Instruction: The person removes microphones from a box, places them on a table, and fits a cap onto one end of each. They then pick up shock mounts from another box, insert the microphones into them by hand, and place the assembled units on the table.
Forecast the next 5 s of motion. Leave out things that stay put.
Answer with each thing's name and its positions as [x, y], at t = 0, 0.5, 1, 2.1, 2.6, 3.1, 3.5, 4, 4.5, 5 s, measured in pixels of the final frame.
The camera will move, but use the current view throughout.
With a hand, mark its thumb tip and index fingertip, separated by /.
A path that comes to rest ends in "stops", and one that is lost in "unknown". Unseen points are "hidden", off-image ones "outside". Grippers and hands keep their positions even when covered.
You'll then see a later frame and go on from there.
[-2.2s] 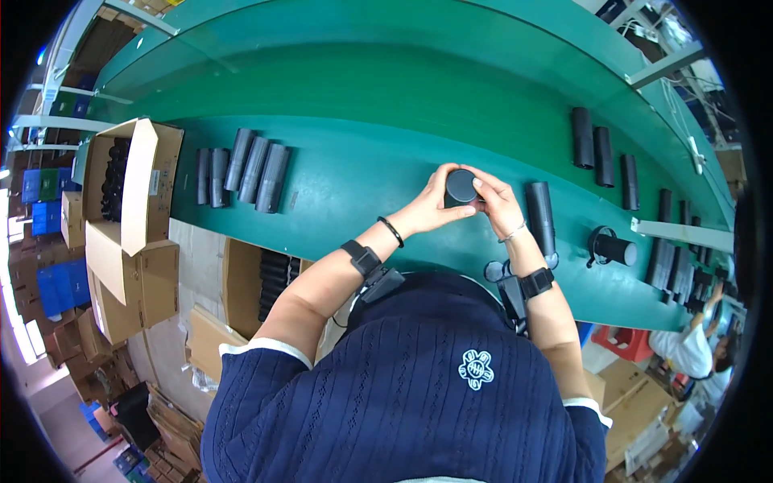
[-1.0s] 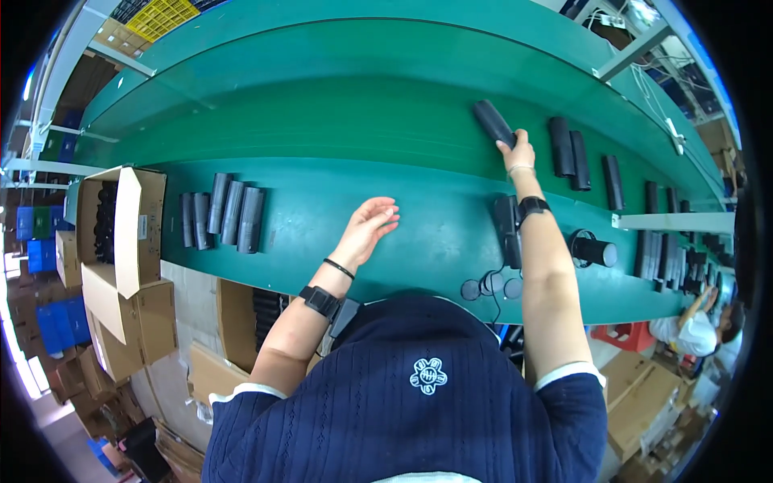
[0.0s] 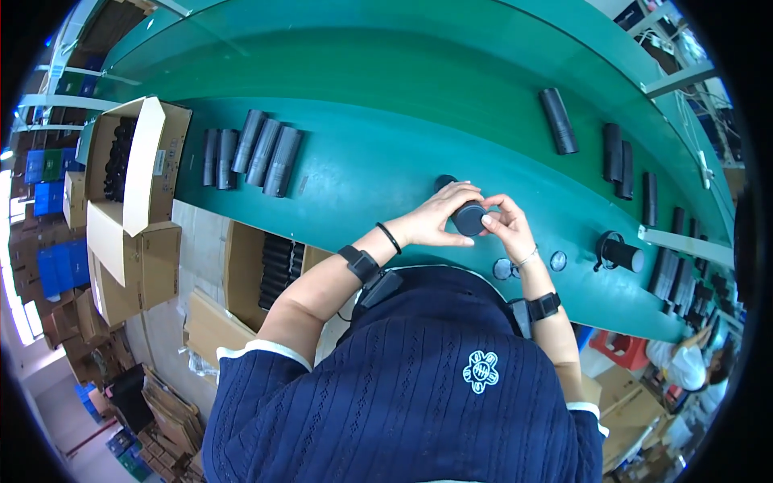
black cylindrical microphone body: [461, 206] [458, 173] [519, 98] [549, 110] stops
black microphone with shock mount: [618, 254] [618, 254] [618, 254] [461, 201] [431, 193] [426, 196] [410, 197] [467, 74] [506, 97] [506, 97]
left hand: [470, 239]/[483, 200] [449, 151]/[459, 145] [391, 175]/[396, 171] [428, 232]/[451, 191] [388, 194]/[447, 205] [401, 176]/[441, 192] [404, 189]/[428, 214] [356, 198]/[372, 207] [400, 207]/[405, 224] [517, 387]/[506, 392]
right hand: [485, 217]/[484, 204] [469, 210]/[474, 170] [522, 129]/[536, 114] [479, 223]/[488, 149] [485, 215]/[495, 140] [423, 221]/[430, 146] [410, 204]/[407, 145] [464, 71]/[479, 50] [516, 227]/[524, 215] [479, 450]/[479, 448]

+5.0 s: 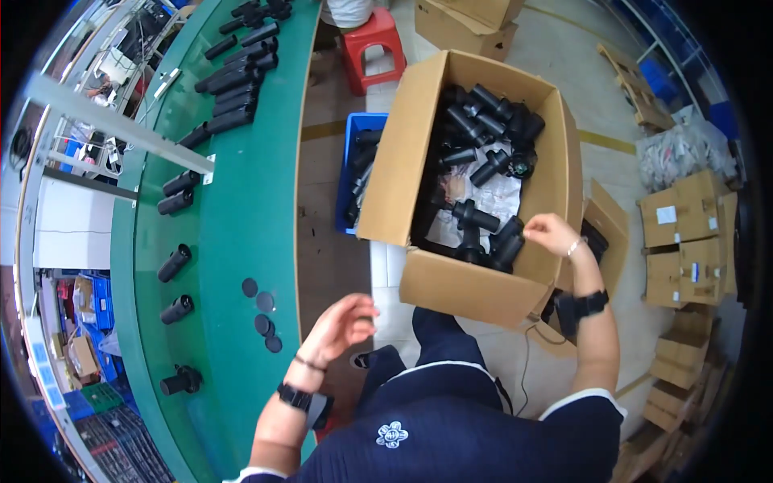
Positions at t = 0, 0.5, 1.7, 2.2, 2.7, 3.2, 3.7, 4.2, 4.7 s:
black microphone with shock mount: hidden [442, 197] [344, 261] [224, 428] [221, 437] [222, 411] [219, 408] [241, 407] [241, 401]
black microphone with shock mount: hidden hidden [473, 162] [223, 290] [215, 295] stops
black microphone with shock mount: hidden hidden [507, 203] [249, 272] [242, 242] [222, 242] stops
left hand: [353, 298]/[370, 302] [450, 214]/[443, 209] [349, 275]/[332, 269] [229, 439]/[225, 442] [230, 455]/[232, 448] [235, 429]/[242, 418] [238, 415]/[239, 402] [227, 407]/[238, 398] [224, 392]/[240, 389]
right hand: [521, 238]/[522, 235] [459, 210]/[462, 200] [493, 165]/[489, 147] [218, 266]/[208, 259] [218, 244]/[207, 236] [223, 250]/[215, 248] [235, 409]/[215, 394] [243, 404]/[228, 401] [241, 405]/[226, 404]

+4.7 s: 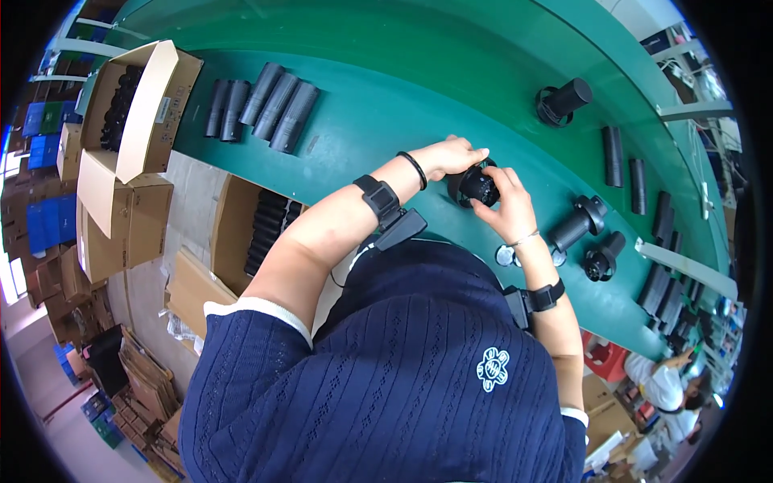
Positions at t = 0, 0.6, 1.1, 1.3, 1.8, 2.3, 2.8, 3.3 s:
black microphone with shock mount: [472, 182] [463, 176] [469, 171] [468, 172] [466, 167] [463, 165] [462, 169] [468, 173]
left hand: [487, 152]/[474, 167] [489, 149]/[473, 164] [494, 143]/[480, 156] [494, 143]/[481, 154] [491, 136]/[481, 149] [487, 138]/[469, 150] [489, 141]/[474, 156] [485, 137]/[479, 157]
right hand: [479, 202]/[486, 172] [474, 204]/[460, 181] [483, 192]/[483, 162] [481, 188]/[483, 160] [485, 187]/[473, 164] [480, 186]/[464, 164] [478, 193]/[461, 170] [481, 189]/[487, 159]

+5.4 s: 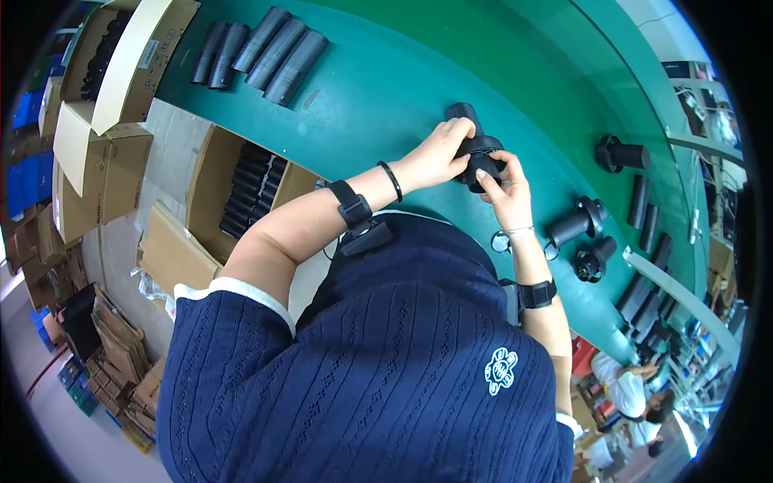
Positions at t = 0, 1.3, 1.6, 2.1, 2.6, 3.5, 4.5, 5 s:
black microphone with shock mount: [473, 150] [483, 141] [484, 140] [491, 147] [488, 148] [487, 140] [490, 125] [518, 137]
left hand: [467, 157]/[470, 137] [479, 132]/[478, 145] [485, 125]/[481, 138] [508, 110]/[496, 130] [508, 120]/[493, 137] [487, 128]/[486, 139] [471, 114]/[465, 122] [509, 159]/[507, 116]
right hand: [480, 173]/[490, 156] [491, 162]/[509, 149] [491, 165]/[506, 144] [493, 165]/[501, 140] [491, 178]/[479, 152] [501, 154]/[500, 140] [514, 164]/[516, 144] [520, 180]/[522, 144]

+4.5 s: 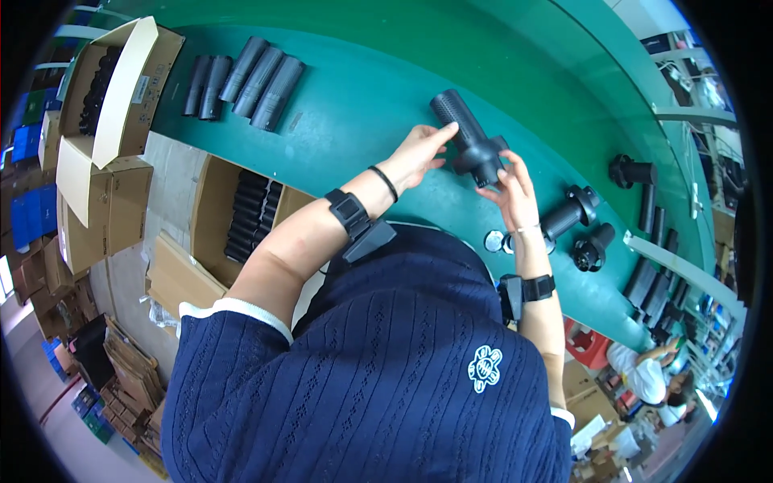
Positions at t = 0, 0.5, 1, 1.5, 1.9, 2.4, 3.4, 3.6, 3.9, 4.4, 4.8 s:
black microphone with shock mount: [469, 139] [503, 150] [511, 157] [580, 68] [592, 132] stops
black microphone with shock mount: [570, 213] [570, 213] [570, 213] [566, 204] [571, 208] [544, 196] [482, 183] [478, 183] [475, 181] [474, 178] [467, 182]
left hand: [453, 128]/[448, 136] [492, 171]/[485, 127] [487, 172]/[488, 127] [518, 90]/[506, 58] [516, 75]/[510, 44] [519, 207]/[529, 171] [463, 149]/[455, 160] [477, 167]/[464, 180] [478, 161]/[471, 182] [462, 144]/[461, 161] [468, 144]/[466, 154]
right hand: [500, 173]/[501, 152] [508, 188]/[507, 150] [512, 184]/[510, 157] [538, 213]/[553, 212] [551, 224]/[570, 230] [548, 199]/[564, 173] [481, 205]/[500, 176] [477, 210]/[492, 180] [476, 210]/[490, 178] [476, 206]/[498, 175] [478, 210]/[484, 176]

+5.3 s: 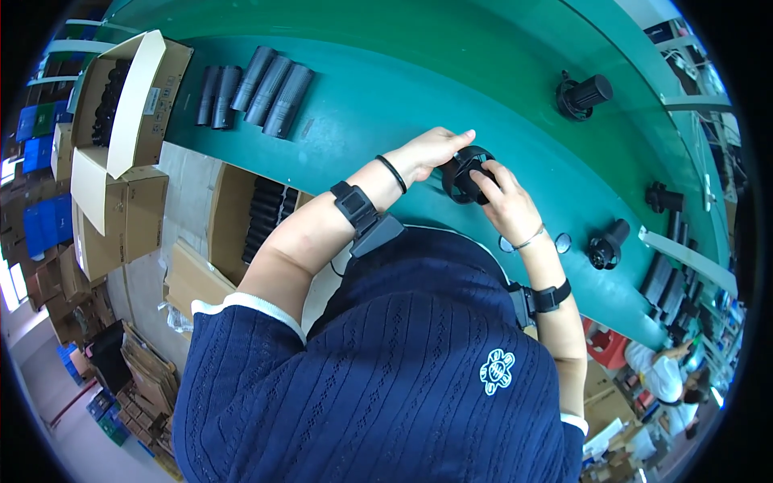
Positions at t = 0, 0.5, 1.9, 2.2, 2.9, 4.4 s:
black microphone with shock mount: [467, 174] [465, 173] [494, 158] [483, 154] [477, 161] [498, 167]
left hand: [474, 130]/[474, 153] [480, 130]/[468, 151] [488, 169]/[489, 136] [465, 141]/[474, 136] [455, 133]/[471, 147] [502, 186]/[498, 139]
right hand: [491, 203]/[476, 174] [487, 199]/[460, 183] [526, 200]/[532, 169] [509, 194]/[524, 165] [486, 193]/[505, 160] [527, 188]/[514, 162]

